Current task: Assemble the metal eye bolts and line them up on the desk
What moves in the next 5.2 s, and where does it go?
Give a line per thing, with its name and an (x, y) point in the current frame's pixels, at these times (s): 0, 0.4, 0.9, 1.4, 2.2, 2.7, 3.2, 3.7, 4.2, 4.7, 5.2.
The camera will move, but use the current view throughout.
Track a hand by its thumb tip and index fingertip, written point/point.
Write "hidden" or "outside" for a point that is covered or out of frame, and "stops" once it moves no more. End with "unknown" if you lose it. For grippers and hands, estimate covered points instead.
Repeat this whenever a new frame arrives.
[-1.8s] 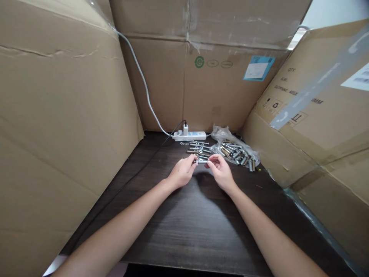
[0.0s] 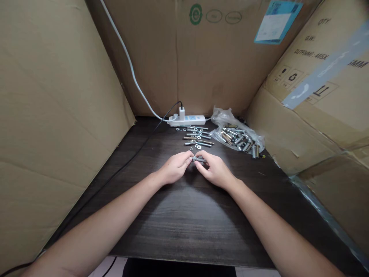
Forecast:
left hand: (192, 159)/(193, 164) (191, 158)/(195, 158) (192, 159)/(192, 167) (193, 159)/(197, 161) (191, 162)/(197, 157) (196, 164)/(199, 160) (194, 161)/(195, 159) (195, 166)/(197, 162) (196, 163)/(195, 168) (195, 167)/(196, 161) (195, 158)/(189, 170)

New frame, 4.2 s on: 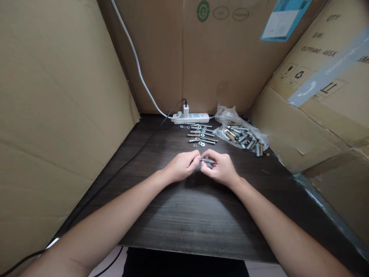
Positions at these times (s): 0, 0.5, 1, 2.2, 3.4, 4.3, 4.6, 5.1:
silver metal sleeve: (209, 162) (209, 158) (206, 161) (203, 159) (207, 158) (204, 156) (204, 157) (201, 160)
small metal nut: (200, 158) (199, 156) hidden (192, 161) (191, 160) hidden hidden hidden
right hand: (202, 163)/(203, 161) (202, 162)/(202, 159) (200, 164)/(200, 161) (199, 162)/(195, 155) (201, 160)/(201, 160) (201, 159)/(197, 157) (201, 159)/(197, 156) (199, 161)/(200, 158)

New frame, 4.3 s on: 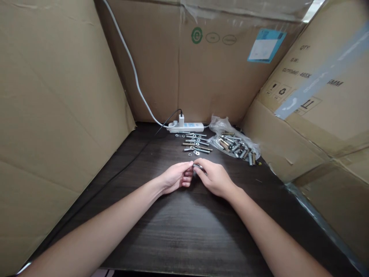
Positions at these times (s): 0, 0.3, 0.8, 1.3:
threaded metal bolt: (197, 165) (198, 166) (200, 170) (203, 160)
silver metal sleeve: (199, 166) (200, 167) (197, 170) (190, 158)
left hand: (195, 163)/(193, 169) (195, 163)/(193, 169) (195, 165)/(190, 171) (187, 155)/(183, 166)
right hand: (196, 169)/(193, 167) (196, 169)/(193, 166) (194, 171)/(195, 168) (209, 163)/(206, 162)

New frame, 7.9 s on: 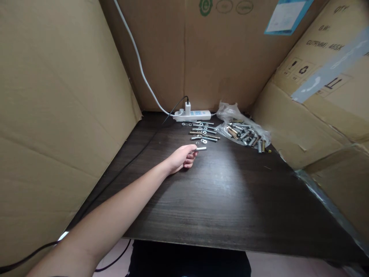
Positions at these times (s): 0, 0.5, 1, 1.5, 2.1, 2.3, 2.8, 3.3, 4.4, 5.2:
threaded metal bolt: hidden hidden (248, 93) (185, 125) (183, 124) (187, 124) stops
silver metal sleeve: (201, 148) (201, 148) (189, 134) (174, 126) (173, 124) (177, 123) hidden hidden (174, 123) (174, 123)
left hand: (197, 148)/(195, 155) (197, 148)/(195, 154) (186, 137)/(186, 141) (171, 128)/(171, 128) (170, 125)/(170, 123) (173, 129)/(176, 129) (180, 131)/(184, 131) (176, 130)/(180, 127) (183, 147)/(186, 151) (196, 153)/(201, 145)

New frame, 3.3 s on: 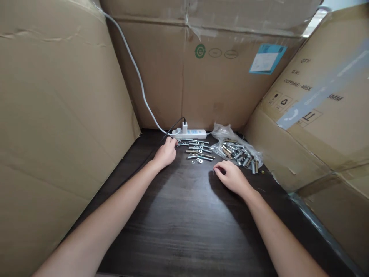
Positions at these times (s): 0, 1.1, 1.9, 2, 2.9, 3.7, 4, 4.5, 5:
sleeved anchor bolt with nut: hidden hidden (204, 168) (204, 171) (202, 176) (204, 178) stops
left hand: (174, 149)/(178, 146) (180, 168)/(183, 172) (193, 175)/(197, 167) (193, 176)/(197, 169) (196, 179)/(199, 176) (197, 182)/(200, 179) (195, 176)/(196, 181) (197, 181)/(197, 183) (197, 183)/(200, 180)
right hand: (217, 170)/(215, 171) (235, 158)/(245, 146) (211, 168)/(199, 163) (212, 167)/(198, 167) (206, 172)/(212, 186) (209, 171)/(216, 186) (208, 172)/(215, 186) (209, 171)/(214, 186) (204, 176)/(204, 184)

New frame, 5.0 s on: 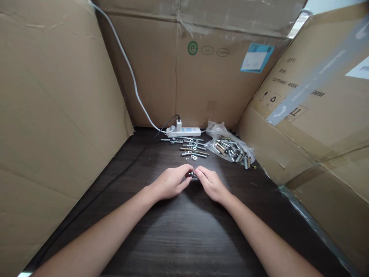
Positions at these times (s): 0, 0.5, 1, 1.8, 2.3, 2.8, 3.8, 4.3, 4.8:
right hand: (197, 171)/(198, 180) (194, 177)/(194, 177) (194, 181)/(194, 180) stops

